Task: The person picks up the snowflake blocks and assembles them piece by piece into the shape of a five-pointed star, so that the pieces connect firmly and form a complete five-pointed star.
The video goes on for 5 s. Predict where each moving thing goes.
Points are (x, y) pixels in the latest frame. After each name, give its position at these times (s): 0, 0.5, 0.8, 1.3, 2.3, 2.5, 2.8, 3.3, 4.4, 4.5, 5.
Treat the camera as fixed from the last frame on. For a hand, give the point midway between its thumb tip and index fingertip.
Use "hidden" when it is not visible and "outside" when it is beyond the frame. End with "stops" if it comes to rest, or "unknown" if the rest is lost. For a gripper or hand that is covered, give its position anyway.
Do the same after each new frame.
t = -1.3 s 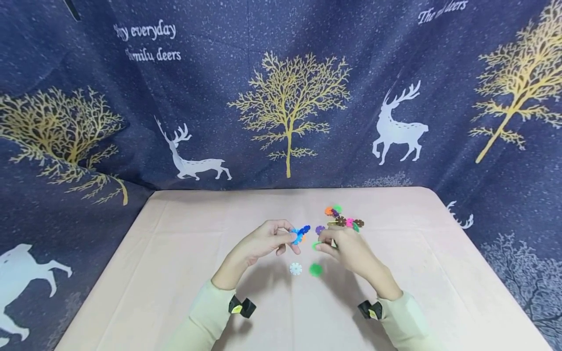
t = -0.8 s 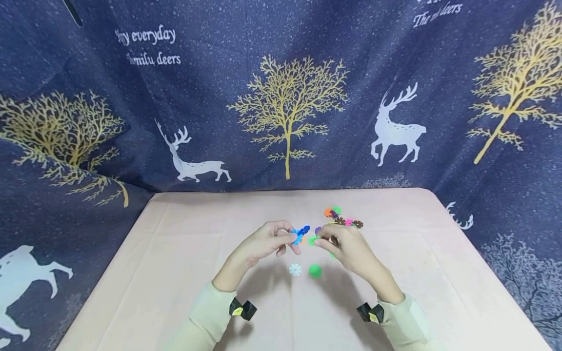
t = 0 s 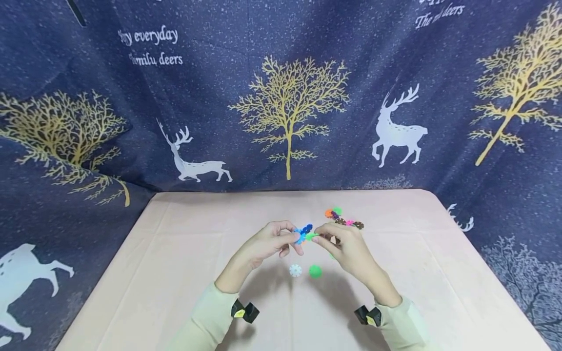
light and dark blue snowflake block assembly: (303, 233) (303, 232) (303, 231) (305, 233) (314, 234) (315, 233) (323, 230) (321, 237) (302, 245) (299, 244) (295, 242)
green snowflake block: (311, 236) (311, 234) (311, 234) (313, 236) (321, 234) (323, 233) (332, 231) (330, 238) (312, 249) (309, 248) (303, 247)
left hand: (299, 239) (298, 238) (298, 238) (300, 239) (309, 240) (309, 239) (306, 240) (310, 245) (295, 250) (294, 248) (289, 244)
right hand: (313, 239) (313, 239) (312, 240) (313, 242) (319, 239) (321, 238) (331, 234) (330, 242) (313, 272) stops

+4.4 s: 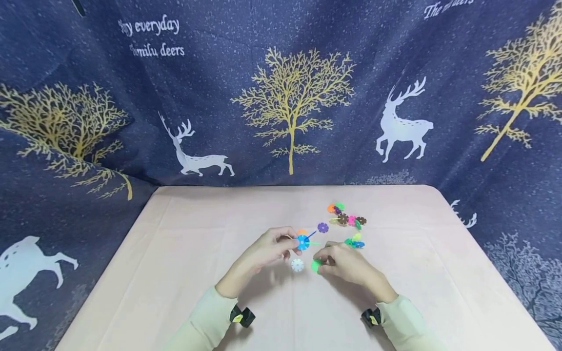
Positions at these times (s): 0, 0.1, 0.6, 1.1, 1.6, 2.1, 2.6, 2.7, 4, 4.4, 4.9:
light and dark blue snowflake block assembly: (305, 241) (302, 240) (298, 238) (298, 237) (296, 239) (295, 241) (297, 243) (297, 243) (303, 247) (304, 246) (304, 253)
green snowflake block: (314, 245) (312, 244) (306, 243) (303, 243) (302, 246) (302, 247) (303, 250) (303, 250) (306, 257) (308, 255) (309, 260)
green snowflake block: (316, 265) (316, 265) (318, 265) (323, 262) (321, 259) (320, 253) (320, 243) (320, 242) (319, 248) stops
right hand: (316, 267) (315, 268) (317, 271) (322, 267) (321, 262) (319, 256) (319, 243) (319, 243) (316, 246) (316, 243) (313, 241)

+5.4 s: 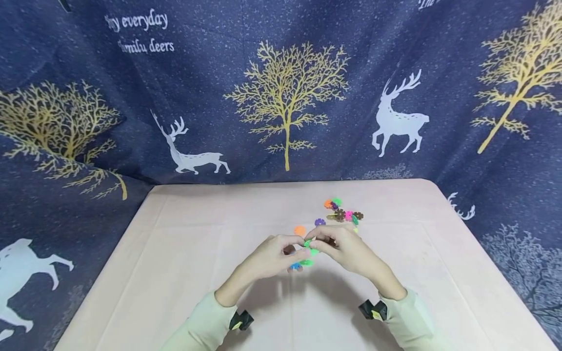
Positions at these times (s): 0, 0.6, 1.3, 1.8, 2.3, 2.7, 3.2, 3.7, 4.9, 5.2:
light and dark blue snowflake block assembly: (296, 265) (289, 263) (286, 262) (286, 263) (284, 262) (284, 260) (291, 257) (290, 252) (286, 245) (285, 248)
green snowflake block: (306, 263) (300, 260) (295, 260) stops
teal, blue and yellow snowflake block cluster: (350, 239) (350, 239) (350, 239) (347, 238) (345, 237) (335, 230) (320, 232) (314, 235) stops
left hand: (310, 253) (303, 253) (298, 252) (299, 252) (293, 252) (296, 250) (299, 250) (301, 249) (303, 243) (305, 239)
right hand: (308, 245) (334, 226) (348, 229) (348, 241) (345, 238) (336, 230) (323, 230) (317, 232) stops

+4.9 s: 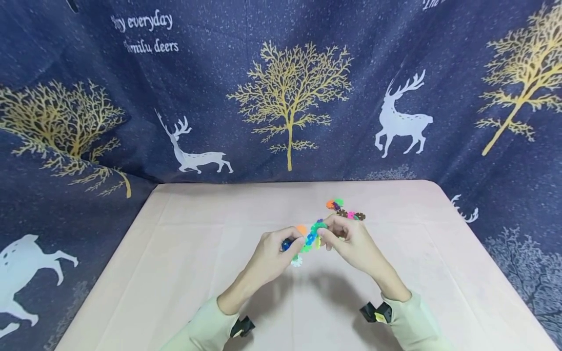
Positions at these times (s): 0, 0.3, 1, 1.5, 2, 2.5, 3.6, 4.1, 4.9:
light and dark blue snowflake block assembly: (287, 245) (286, 248) (287, 258) (287, 265) (295, 267) (299, 266) (307, 260) (310, 262) (322, 262)
green snowflake block: (294, 258) (296, 261) (292, 264) (298, 264) (305, 262) (309, 261) (315, 255) (318, 257) (328, 256)
teal, blue and yellow snowflake block cluster: (315, 233) (314, 234) (305, 232) (298, 230) (293, 229) (294, 229) (295, 228) (297, 230) (297, 234)
green snowflake block: (336, 244) (336, 244) (336, 244) (336, 244) (335, 243) (334, 235) (320, 233) stops
right hand: (318, 234) (316, 235) (324, 229) (332, 239) (336, 246) (336, 238) (323, 234) (320, 235) (318, 231)

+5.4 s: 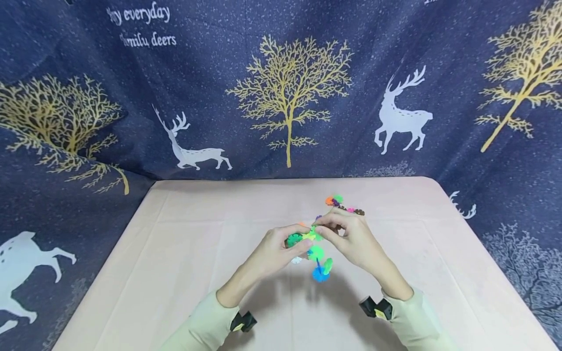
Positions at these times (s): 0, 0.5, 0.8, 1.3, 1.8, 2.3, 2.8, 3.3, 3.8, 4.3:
light and dark blue snowflake block assembly: (321, 273) (320, 272) (318, 269) (315, 272) (312, 272) (313, 272) (311, 276) (304, 276) (298, 275) (297, 271)
green snowflake block: (328, 266) (325, 263) (323, 260) (319, 263) (317, 264) (318, 265) (316, 269) (312, 271) (307, 272) (306, 269)
green snowflake block: (316, 253) (312, 253) (309, 252) (307, 255) (306, 256) (307, 255) (305, 259) (303, 259) stops
teal, blue and yellow snowflake block cluster: (296, 239) (290, 241) (287, 242) (284, 245) stops
green snowflake block: (313, 233) (310, 232) (306, 232) (304, 235) (303, 236) (304, 237) (306, 239) stops
pink, brown and green snowflake block cluster: (355, 211) (354, 212) (354, 213) (353, 214) (354, 212) (357, 211) (348, 214) (334, 219) (322, 225) (317, 228)
left hand: (312, 238) (309, 239) (305, 242) stops
right hand: (314, 231) (331, 212) (341, 205) (356, 204) (353, 212) (355, 215) (346, 215) (334, 219) (324, 223) (320, 226)

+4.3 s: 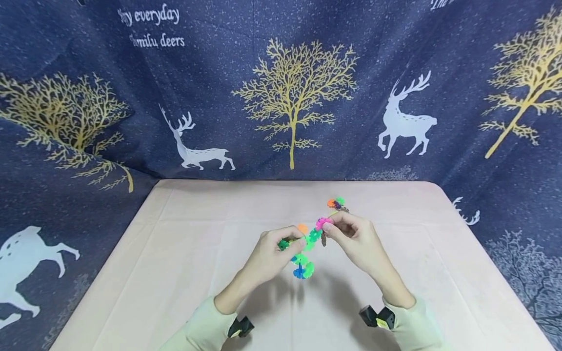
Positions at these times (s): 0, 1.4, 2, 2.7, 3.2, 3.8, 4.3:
light and dark blue snowflake block assembly: (299, 272) (325, 269) (314, 277) (309, 274) (310, 275) (315, 272) (317, 269)
green snowflake block: (308, 270) (329, 263) (318, 272) (312, 269) (312, 269) (317, 267) (319, 263)
green snowflake block: (301, 260) (314, 263) (306, 268) (299, 266) (298, 265) (302, 265) (304, 261)
teal, blue and yellow snowflake block cluster: (284, 245) (301, 268) (295, 269) (284, 266) stops
green snowflake block: (307, 244) hidden hidden (293, 256) (292, 255) (294, 254) (295, 251)
pink, brown and green snowflake block cluster: (321, 229) (310, 233) (300, 236) (288, 233) stops
right hand: (323, 228) (309, 229) (311, 222) (322, 217) (322, 224) stops

